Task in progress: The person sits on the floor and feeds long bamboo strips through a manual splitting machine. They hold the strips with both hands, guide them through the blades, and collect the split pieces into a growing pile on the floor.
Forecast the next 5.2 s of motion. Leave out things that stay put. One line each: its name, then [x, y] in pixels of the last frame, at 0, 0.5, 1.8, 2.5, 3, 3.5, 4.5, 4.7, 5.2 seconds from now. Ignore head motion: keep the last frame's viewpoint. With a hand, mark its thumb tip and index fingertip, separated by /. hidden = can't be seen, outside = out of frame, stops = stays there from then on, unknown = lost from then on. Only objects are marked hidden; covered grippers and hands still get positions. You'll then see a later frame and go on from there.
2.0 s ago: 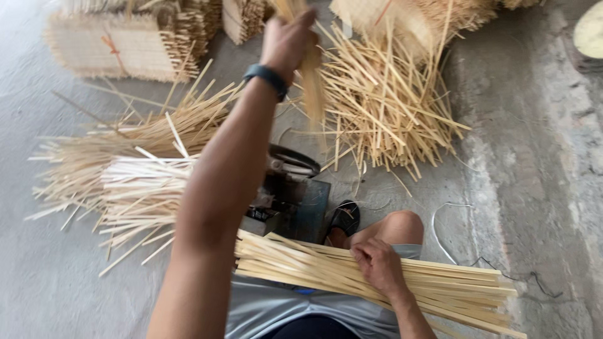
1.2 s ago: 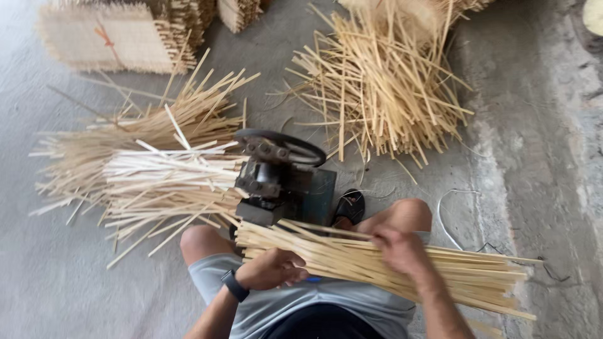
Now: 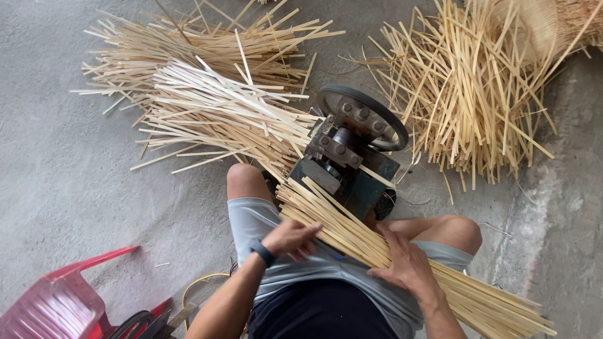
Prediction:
long bamboo strip: hidden hidden [454, 228] [294, 50] [163, 53] hidden hidden hidden hidden
long bamboo strip: hidden hidden hidden hidden [460, 250] [484, 241] [235, 80] [210, 75] hidden
long bamboo strip: hidden hidden hidden hidden hidden hidden hidden [427, 259] [480, 243]
left hand: [317, 224]/[313, 237] [334, 223]/[337, 221] [294, 121]/[286, 114] [281, 97]/[289, 99] [221, 99]/[239, 99] [241, 103]/[261, 116] [280, 101]/[292, 104] [255, 96]/[270, 97] [270, 102]/[269, 115]
right hand: [370, 276]/[383, 223] [387, 254]/[389, 238] [420, 207]/[423, 208] [396, 239]/[399, 234] [446, 249]/[443, 243] [469, 228]/[471, 225] [381, 242]/[384, 239] [395, 244]/[395, 237] [435, 223]/[443, 220]

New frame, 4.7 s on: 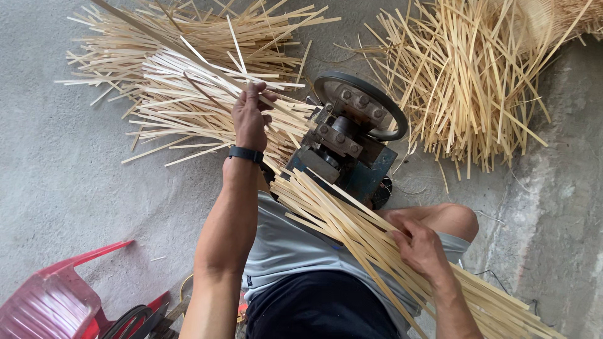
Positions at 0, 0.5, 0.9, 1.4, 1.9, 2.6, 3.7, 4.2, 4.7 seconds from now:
bunch of thin split bamboo strips: hidden [255, 78] [266, 81] [257, 77] [218, 78] [237, 79] [258, 84] [249, 88] [266, 85]
long bamboo strip: [424, 247] [476, 230] [410, 187] [236, 65] hidden hidden hidden hidden hidden
long bamboo strip: hidden hidden hidden hidden hidden hidden [421, 238] [481, 228] [416, 194]
left hand: [250, 84]/[265, 86] [266, 90]/[265, 104] [289, 94]/[289, 99] [268, 83]/[282, 91] [224, 77]/[240, 83] [244, 79]/[252, 83] [272, 89]/[286, 94] [265, 92]/[275, 95] [291, 94]/[296, 101]
right hand: [393, 233]/[392, 226] [432, 211]/[440, 208] [412, 194]/[418, 191] [384, 230]/[387, 229] [398, 225]/[399, 220] [406, 226]/[411, 225] [396, 230]/[396, 224] [468, 219]/[472, 214] [420, 198]/[422, 194]

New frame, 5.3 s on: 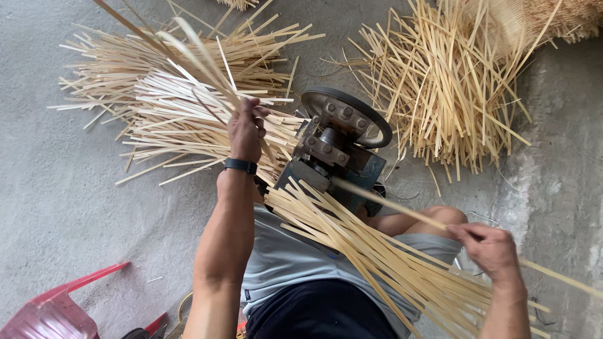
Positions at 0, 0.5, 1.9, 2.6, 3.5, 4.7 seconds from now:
bunch of thin split bamboo strips: [231, 96] [242, 105] [233, 108] [232, 103] [249, 103] [247, 102]
long bamboo strip: [466, 237] [419, 203] hidden hidden hidden hidden
left hand: [243, 97]/[259, 101] [272, 109]/[272, 110] [247, 104]/[259, 114] [246, 104]/[256, 106] [275, 112]/[277, 113] [265, 108]/[273, 112]
right hand: [452, 231]/[455, 228] [409, 200]/[412, 198] [382, 196]/[384, 186] [434, 227]/[439, 220] [421, 203]/[427, 199] [413, 234]/[412, 229]

